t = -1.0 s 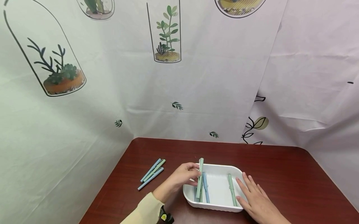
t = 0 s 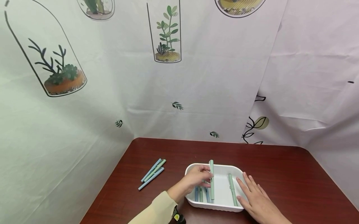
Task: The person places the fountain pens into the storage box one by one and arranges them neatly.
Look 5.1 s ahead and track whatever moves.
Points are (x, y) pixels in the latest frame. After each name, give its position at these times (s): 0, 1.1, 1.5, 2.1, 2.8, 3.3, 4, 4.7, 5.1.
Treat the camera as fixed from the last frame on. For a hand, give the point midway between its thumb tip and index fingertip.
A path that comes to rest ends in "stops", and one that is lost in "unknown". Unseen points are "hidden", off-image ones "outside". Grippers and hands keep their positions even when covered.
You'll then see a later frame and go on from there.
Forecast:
green fountain pen: (212, 180) (223, 185) (225, 187) (226, 189) stops
left hand: (211, 176) (223, 183) (225, 186) (226, 190) (226, 190) (223, 189) (222, 189) (202, 176) (189, 169)

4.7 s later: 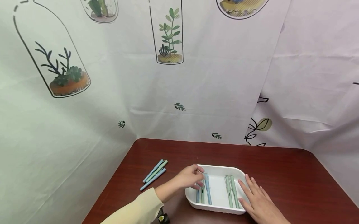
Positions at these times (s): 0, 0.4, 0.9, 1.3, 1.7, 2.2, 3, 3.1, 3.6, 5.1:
left hand: (203, 178) (190, 170) (175, 163) (165, 158) (158, 159) (155, 159) (152, 162) (153, 162) (153, 164) (150, 162)

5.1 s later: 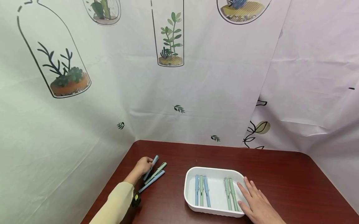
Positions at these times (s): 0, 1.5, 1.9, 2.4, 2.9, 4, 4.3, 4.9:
blue fountain pen: (151, 168) (169, 169) (175, 171) (182, 172) (190, 176) (211, 182) (215, 181) (218, 183)
left hand: (149, 164) (167, 165) (175, 166) (181, 167) (190, 171) (210, 176) (214, 176) (218, 179)

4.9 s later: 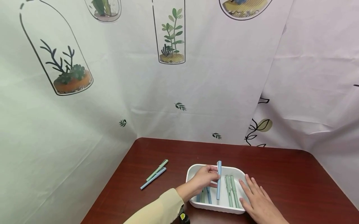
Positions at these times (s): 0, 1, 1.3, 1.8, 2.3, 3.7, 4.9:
blue fountain pen: (219, 180) (222, 188) (222, 189) stops
left hand: (219, 176) (222, 188) (222, 190) (223, 194) (221, 194) (199, 166) (169, 160)

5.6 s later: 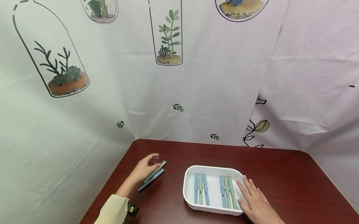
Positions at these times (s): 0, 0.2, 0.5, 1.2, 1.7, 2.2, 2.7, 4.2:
left hand: (156, 161) (155, 162) (154, 162) (152, 165) (152, 167) (151, 169) (152, 172) (155, 165)

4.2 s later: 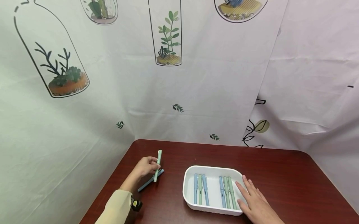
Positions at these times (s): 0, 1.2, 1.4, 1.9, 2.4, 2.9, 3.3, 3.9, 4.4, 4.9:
green fountain pen: (158, 166) (174, 168) (177, 169) (185, 170) (190, 172) (199, 175) (203, 177) (209, 181) (212, 183) (215, 185)
left hand: (155, 166) (172, 168) (175, 169) (183, 170) (189, 172) (199, 175) (203, 177) (209, 181) (213, 184) (215, 186)

